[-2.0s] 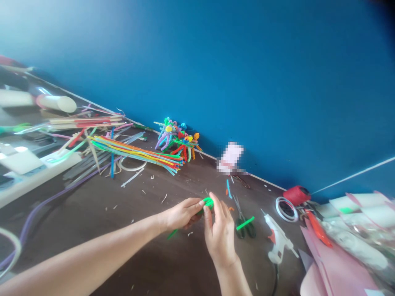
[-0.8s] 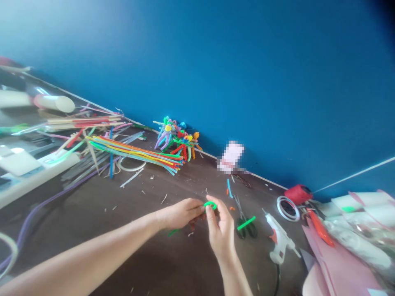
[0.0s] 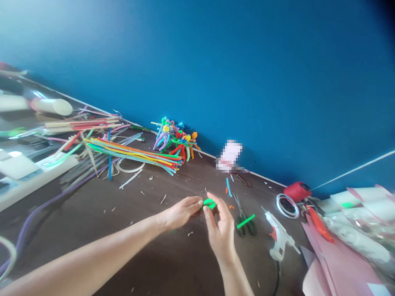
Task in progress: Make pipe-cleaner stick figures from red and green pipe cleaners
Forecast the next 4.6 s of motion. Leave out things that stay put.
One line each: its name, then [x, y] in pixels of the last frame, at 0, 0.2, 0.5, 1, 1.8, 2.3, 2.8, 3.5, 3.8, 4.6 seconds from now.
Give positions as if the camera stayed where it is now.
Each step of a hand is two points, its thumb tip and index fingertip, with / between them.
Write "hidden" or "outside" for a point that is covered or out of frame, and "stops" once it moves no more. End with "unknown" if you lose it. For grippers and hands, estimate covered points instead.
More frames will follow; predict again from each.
green pipe-cleaner figure: [206, 204] [205, 203] [203, 202] [202, 204] [198, 210] [203, 206] [204, 204] [207, 203] [206, 205] [203, 217]
left hand: [207, 200]/[203, 211] [204, 200]/[200, 210] [205, 198]/[201, 210] [206, 210]/[204, 217] [201, 213]/[199, 216] [201, 211]/[207, 212] [200, 207]/[207, 204] [206, 208]/[205, 216] [209, 208]/[203, 213] [209, 216]/[205, 225]
right hand: [207, 208]/[207, 194] [206, 209]/[209, 193] [211, 207]/[212, 191] [209, 208]/[208, 192] [208, 207]/[205, 196] [209, 211]/[206, 195] [211, 205]/[208, 201] [208, 208]/[210, 196] [212, 203]/[210, 195] [217, 213]/[210, 198]

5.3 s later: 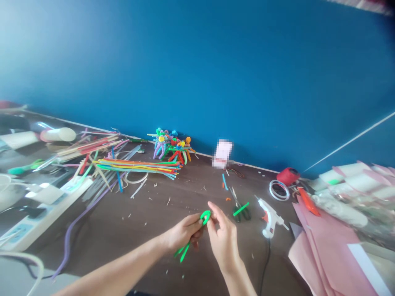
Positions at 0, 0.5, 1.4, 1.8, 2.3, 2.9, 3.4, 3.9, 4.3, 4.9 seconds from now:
green pipe-cleaner figure: [202, 223] [203, 221] [200, 217] [201, 217] [201, 219] [193, 229] [193, 223] [199, 216] [200, 218] [203, 217]
left hand: [205, 220]/[207, 227] [206, 220]/[207, 229] [200, 217]/[200, 227] [199, 219]/[200, 230] [201, 222]/[199, 234] [201, 222]/[198, 230] [199, 211]/[200, 218] [201, 209]/[205, 208] [201, 211]/[208, 212] [203, 218]/[206, 217]
right hand: [212, 219]/[208, 203] [211, 219]/[209, 225] [205, 220]/[205, 222] [204, 220]/[204, 225] [205, 222]/[203, 211] [204, 220]/[204, 210] [207, 217]/[209, 206] [192, 223]/[191, 222] [202, 220]/[198, 226] [199, 221]/[197, 227]

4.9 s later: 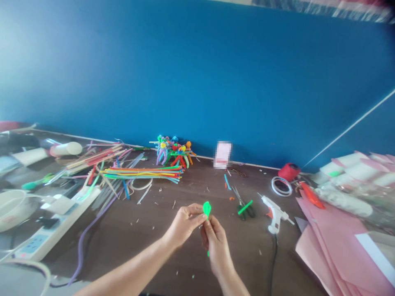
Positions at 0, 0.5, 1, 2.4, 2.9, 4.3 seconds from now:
left hand: [208, 216]/[211, 215] [210, 216]/[216, 217] [209, 216]/[211, 221] [208, 215]/[206, 229] stops
right hand: [204, 219]/[202, 226] [204, 218]/[202, 226] [204, 218]/[202, 230] [214, 211]/[210, 205] stops

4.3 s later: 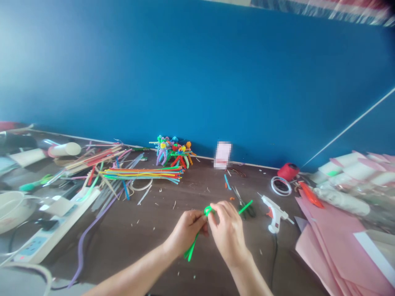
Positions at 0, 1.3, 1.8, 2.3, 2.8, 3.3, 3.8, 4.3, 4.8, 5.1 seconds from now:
green pipe-cleaner figure: [202, 220] [207, 214] [207, 212] [207, 214] [205, 218] [202, 217] [206, 212] [203, 217] [200, 226] [199, 226]
right hand: [214, 211]/[209, 208] [214, 214]/[210, 214] [213, 212]/[209, 205] [213, 212]/[206, 206] [213, 212]/[207, 206] [210, 215]/[207, 212] [208, 214]/[206, 225] [210, 216]/[206, 216] [212, 213]/[206, 202] [211, 213]/[206, 204]

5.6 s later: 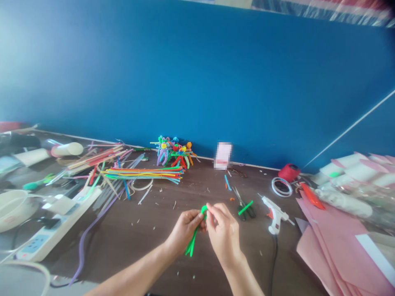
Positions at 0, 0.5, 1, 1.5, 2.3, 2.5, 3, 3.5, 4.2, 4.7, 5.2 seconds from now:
green pipe-cleaner figure: [198, 226] [198, 226] [196, 225] [199, 226] [200, 226] [198, 225] [199, 228] [198, 229] [200, 234] [198, 211] [200, 218]
left hand: [206, 213]/[205, 226] [206, 213]/[205, 226] [203, 208]/[204, 220] [207, 212]/[209, 224] [206, 214]/[204, 225] [204, 213]/[204, 223] [206, 221]/[207, 232] [205, 222]/[207, 232] [206, 229]/[207, 240] [197, 199]/[197, 200] [199, 205]/[199, 206]
right hand: [211, 212]/[205, 205] [211, 213]/[205, 207] [214, 214]/[211, 210] [209, 215]/[209, 220] [208, 217]/[207, 221] [209, 218]/[208, 218] [206, 220]/[207, 224] [208, 223]/[205, 227] [210, 223]/[203, 222] [202, 219]/[196, 229] [198, 219]/[195, 229]

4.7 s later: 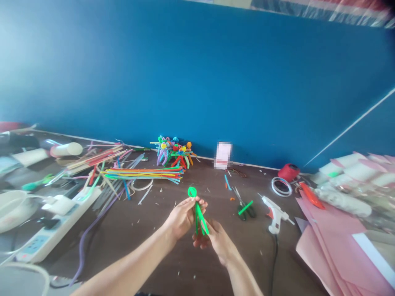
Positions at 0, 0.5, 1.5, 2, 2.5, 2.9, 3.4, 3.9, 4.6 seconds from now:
green pipe-cleaner figure: [198, 210] [200, 218] [189, 203] [190, 211] [190, 211] [191, 211] [190, 212] [190, 210] [192, 210]
left hand: [198, 199]/[198, 200] [200, 204]/[199, 206] [187, 192]/[186, 193] [190, 198]/[190, 200] stops
right hand: [202, 218]/[197, 228] [198, 219]/[195, 228] [204, 235]/[205, 250] [213, 218]/[215, 203] [216, 215]/[212, 209] [215, 216]/[212, 212] [215, 217]/[211, 214] [214, 216]/[211, 216] [217, 214]/[213, 214]

